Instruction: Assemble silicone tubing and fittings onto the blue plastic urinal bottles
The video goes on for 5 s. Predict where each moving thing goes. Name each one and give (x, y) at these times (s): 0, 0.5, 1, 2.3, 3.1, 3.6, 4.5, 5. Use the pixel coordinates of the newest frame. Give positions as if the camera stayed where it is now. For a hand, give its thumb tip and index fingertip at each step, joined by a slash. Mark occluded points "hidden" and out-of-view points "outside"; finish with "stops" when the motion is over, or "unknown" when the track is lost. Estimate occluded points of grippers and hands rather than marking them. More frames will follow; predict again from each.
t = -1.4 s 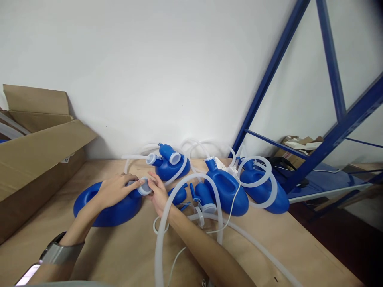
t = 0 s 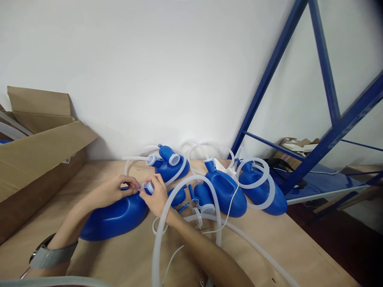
blue plastic urinal bottle: (114, 217) (113, 218) (115, 218) (116, 218) (105, 217) (96, 214) stops
blue funnel cup with handle: (178, 196) (178, 196) (178, 196) (178, 196) (178, 196) (178, 196) (169, 199) (168, 192)
white silicone rim ring: (159, 226) (159, 226) (159, 226) (159, 226) (158, 227) (156, 194) (148, 186) (155, 190)
translucent bottle cap: (147, 188) (146, 188) (146, 189) (147, 189) (140, 188) stops
left hand: (139, 189)/(139, 193) (137, 189)/(136, 191) (138, 190)/(136, 192) (139, 188)/(135, 193) (131, 185)/(127, 182) (133, 176)/(132, 171) (159, 192)/(141, 191) (169, 194)/(166, 169)
right hand: (142, 190)/(142, 185) (136, 188)/(141, 184) (140, 190)/(140, 184) (140, 190)/(141, 185) (159, 239)/(153, 224) (154, 202)/(150, 181) (167, 207)/(159, 191) (161, 202)/(157, 176)

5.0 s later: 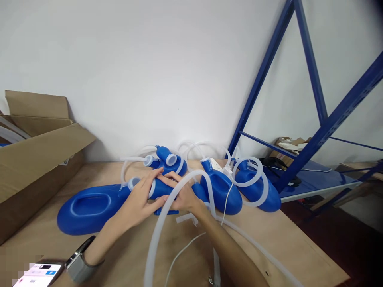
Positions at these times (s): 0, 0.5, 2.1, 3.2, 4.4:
blue funnel cup with handle: (164, 190) (169, 188) (144, 218) stops
white silicone rim ring: (151, 188) (156, 188) (129, 210) stops
translucent bottle cap: (134, 183) (134, 183) (132, 181) (133, 177) (132, 176)
left hand: (164, 192)/(163, 168) (165, 194)/(159, 163) (129, 184)/(133, 173) (133, 177)/(123, 183) (129, 171)/(125, 181)
right hand: (157, 200)/(153, 175) (163, 193)/(158, 176) (170, 202)/(173, 200) (159, 202)/(155, 198) (134, 195)/(136, 171)

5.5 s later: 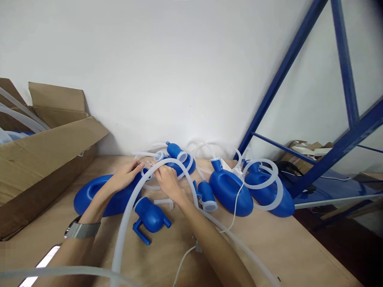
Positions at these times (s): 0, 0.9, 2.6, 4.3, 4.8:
blue plastic urinal bottle: (109, 196) (117, 194) stops
blue funnel cup with handle: (151, 216) (151, 216) (169, 182) (174, 181) (173, 182)
translucent bottle cap: (148, 169) (151, 181) (149, 172) (162, 175) (165, 170)
left hand: (146, 162)/(145, 169) (150, 172)/(146, 177) (151, 172)/(156, 157) (170, 181)/(171, 171) (167, 178)/(171, 176)
right hand: (155, 166)/(150, 163) (157, 172)/(149, 164) (175, 163)/(174, 146) (177, 164)/(176, 144) (173, 174)/(174, 145)

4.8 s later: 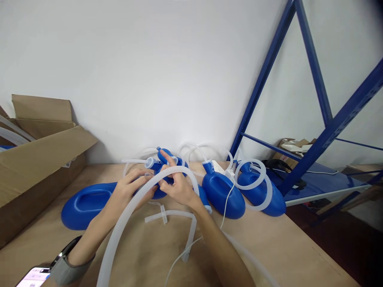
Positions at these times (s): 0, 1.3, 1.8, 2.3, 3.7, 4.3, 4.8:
blue funnel cup with handle: (159, 188) (160, 198) (137, 235) (137, 223) stops
white silicone rim ring: hidden hidden (129, 219) (125, 210) stops
translucent bottle cap: (150, 176) (155, 182) (163, 215) hidden (136, 181) hidden hidden
left hand: (152, 185)/(156, 182) (155, 194)/(160, 179) (146, 213)/(150, 213) (142, 192)/(148, 187) (119, 176)/(112, 186) (123, 184)/(122, 188) (123, 186)/(124, 188)
right hand: (158, 180)/(158, 151) (159, 180)/(153, 165) (165, 229)/(150, 197) unknown

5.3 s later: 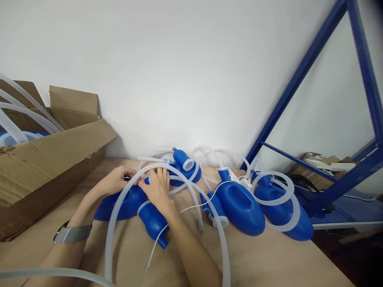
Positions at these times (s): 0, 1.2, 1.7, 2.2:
left hand: (142, 184)/(142, 185) (152, 179)/(145, 181) (155, 178)/(149, 179) (159, 180)/(151, 178)
right hand: (140, 178)/(145, 172) (162, 177)/(157, 179) (161, 178)/(160, 178) (160, 186)/(158, 184)

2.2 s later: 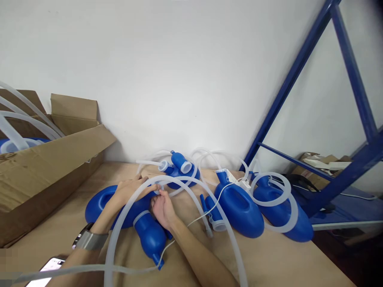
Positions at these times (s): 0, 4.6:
translucent bottle cap: (159, 189) (150, 182)
left hand: (157, 183)/(150, 182) (154, 179)/(144, 171)

